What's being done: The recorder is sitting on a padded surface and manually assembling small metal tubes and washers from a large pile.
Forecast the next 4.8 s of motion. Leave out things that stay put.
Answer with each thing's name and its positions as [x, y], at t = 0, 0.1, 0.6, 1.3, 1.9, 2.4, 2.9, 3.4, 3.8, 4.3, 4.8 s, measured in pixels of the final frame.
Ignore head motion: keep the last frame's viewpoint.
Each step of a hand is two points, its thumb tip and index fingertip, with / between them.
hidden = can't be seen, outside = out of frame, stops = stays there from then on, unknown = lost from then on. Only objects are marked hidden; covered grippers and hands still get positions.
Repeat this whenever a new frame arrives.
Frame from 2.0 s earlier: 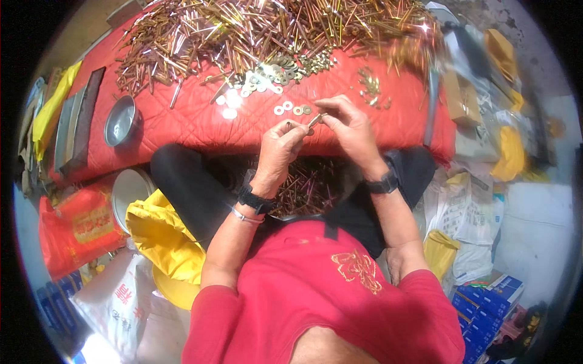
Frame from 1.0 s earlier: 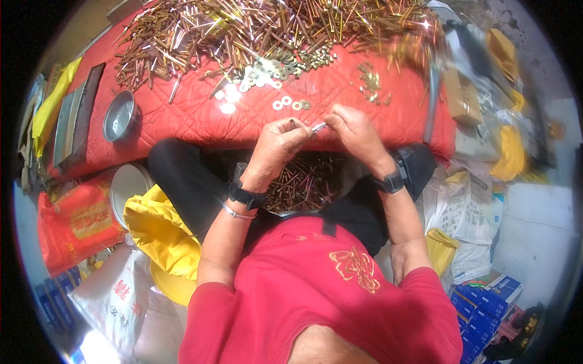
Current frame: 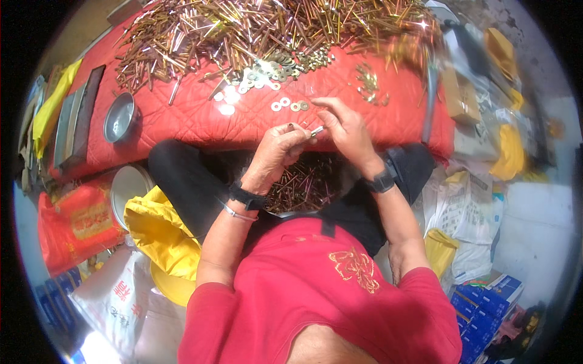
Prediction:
metal sleeve tube: [291, 126] [286, 124] hidden hidden hidden hidden [301, 114] [269, 125] [279, 119] [281, 111] [285, 112]
brass-coloured bolt: hidden hidden hidden hidden hidden hidden [330, 74] [317, 113] [314, 114] [310, 116] [311, 120]
flat metal washer: [304, 106] [304, 106] [304, 106] [304, 106] [304, 106] [304, 106] [304, 106] [304, 106] [304, 110] [304, 114] [306, 118]
left hand: [305, 130]/[309, 139] [303, 130]/[307, 138] [298, 131]/[302, 138] [300, 133]/[301, 140] [292, 124]/[291, 122] [300, 111]/[300, 105] [300, 115]/[303, 106] [265, 113]/[266, 110] [269, 112]/[273, 108] [267, 108]/[267, 106] [270, 108]/[272, 105]
right hand: [321, 115]/[318, 98] [319, 114]/[317, 98] [315, 115]/[312, 97] [312, 119]/[305, 111] [377, 66]/[381, 64] [369, 73]/[372, 70] [329, 84]/[330, 74] [319, 113]/[324, 114] [316, 104]/[315, 102] [316, 120]/[312, 111] [319, 122]/[312, 114]

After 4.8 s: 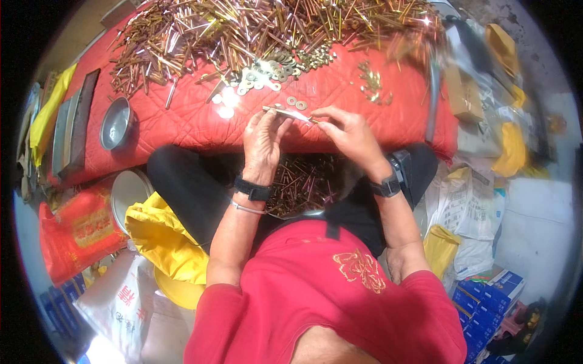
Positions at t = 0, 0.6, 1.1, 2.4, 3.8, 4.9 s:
metal sleeve tube: [287, 113] [310, 124] [291, 117] [316, 129] [313, 135] [292, 129]
flat metal washer: [310, 120] [322, 135] hidden hidden hidden hidden
small brass cone nut: hidden hidden hidden [322, 123] [319, 131] [294, 127]
left hand: [272, 109]/[274, 106] [294, 114]/[301, 112] [287, 113]/[293, 111] [309, 135]/[309, 138] [308, 137]/[308, 140] [279, 132]/[291, 131]
right hand: [323, 124]/[316, 115] [351, 81]/[350, 77] [360, 88]/[360, 84] [323, 118]/[320, 108] [327, 125]/[324, 105] [387, 60]/[386, 56]

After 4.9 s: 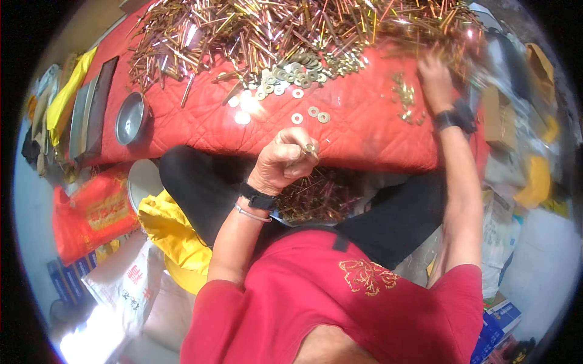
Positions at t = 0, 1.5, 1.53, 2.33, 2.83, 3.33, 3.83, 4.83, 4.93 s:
metal sleeve tube: hidden hidden hidden [271, 109] [294, 117] [302, 122] [330, 151] [305, 129] [308, 134]
metal sleeve tube: hidden hidden hidden [273, 121] [295, 132] [297, 138] hidden hidden hidden
brass-coloured bolt: hidden [367, 117] [370, 117] [367, 109] [353, 106] [353, 127] [353, 154] hidden hidden
flat metal washer: [323, 117] [323, 117] [323, 117] [323, 117] [350, 122] [350, 149] [350, 189] hidden hidden
left hand: [293, 153]/[306, 151] [231, 72]/[228, 66] [227, 72]/[225, 66] [265, 103]/[272, 100] [293, 117]/[296, 113] [296, 117]/[303, 114] [319, 150]/[323, 154] [303, 122]/[316, 119] [307, 126]/[316, 121]
right hand: [423, 70]/[422, 66] [376, 120]/[375, 118] [376, 120]/[376, 118] [376, 114]/[373, 107] [358, 108]/[356, 107] [365, 104]/[359, 99] [360, 164]/[348, 152] [394, 97]/[394, 95] [393, 96]/[391, 93]

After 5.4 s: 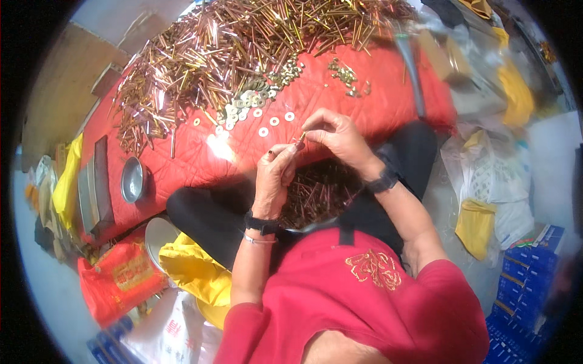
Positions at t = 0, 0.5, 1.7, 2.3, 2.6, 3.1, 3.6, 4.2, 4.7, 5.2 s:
metal sleeve tube: [298, 146] [303, 148] [302, 151] [299, 151] [301, 150] [300, 149] [291, 150] [275, 155] [273, 148] [277, 155]
metal sleeve tube: [271, 154] [272, 154] [273, 157] [272, 156] [273, 155] [271, 155] [265, 156] [252, 152] [253, 146] [261, 156]
small brass cone nut: [303, 136] [310, 142] hidden hidden hidden [305, 143] [298, 140] [278, 152] [275, 145] hidden
left hand: [291, 147]/[299, 147] [294, 152]/[296, 158] [295, 155]/[297, 157] [294, 152]/[295, 158] [294, 153]/[295, 158] [293, 153]/[294, 158] [284, 151]/[291, 156] [262, 159]/[272, 160] [262, 153]/[272, 154] [274, 153]/[282, 157]
right hand: [308, 134]/[306, 131] [314, 141]/[317, 141] [307, 140]/[312, 140] [305, 136]/[314, 138] [305, 137]/[319, 140] [303, 135]/[314, 136] [308, 121]/[320, 127] [349, 41]/[334, 28] [290, 99]/[279, 86] [284, 141]/[286, 134]

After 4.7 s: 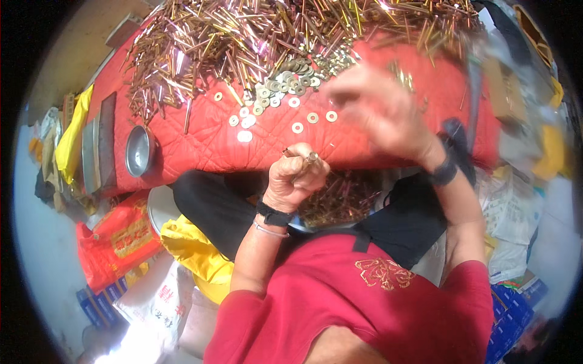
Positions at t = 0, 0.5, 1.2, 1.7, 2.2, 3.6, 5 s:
metal sleeve tube: [287, 152] [291, 159] [292, 140] [293, 129] [288, 153] [301, 140] [339, 166]
flat metal washer: [332, 116] [332, 116] [332, 116] [332, 116] hidden [305, 165] hidden
left hand: [295, 164]/[308, 167] [308, 160]/[315, 164] [291, 108]/[296, 92] [297, 117]/[298, 106] [283, 145]/[286, 135] [298, 132]/[309, 128] [329, 167]/[336, 177]
right hand: [346, 108]/[336, 89] [325, 155]/[329, 146] [383, 42]/[375, 36] [349, 121]/[351, 116] [327, 100]/[329, 99] [389, 98]/[389, 94] [354, 165]/[351, 159]

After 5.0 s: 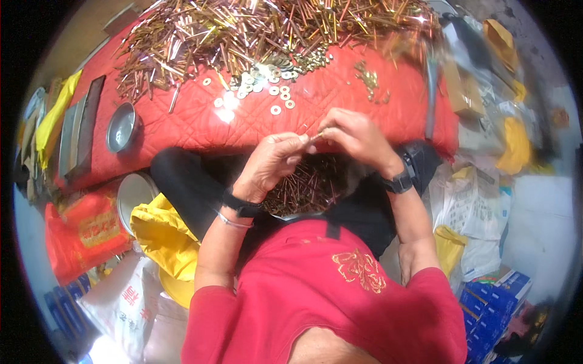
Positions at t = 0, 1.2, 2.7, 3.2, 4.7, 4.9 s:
left hand: [306, 138]/[311, 150] [310, 135]/[314, 145] [305, 136]/[309, 147] [306, 138]/[312, 151] [229, 64]/[224, 63] [232, 66]/[225, 62]
right hand: [328, 136]/[326, 131] [324, 126]/[332, 130] [324, 128]/[330, 130] [319, 133]/[315, 113] [371, 50]/[364, 43] [353, 65]/[342, 53]

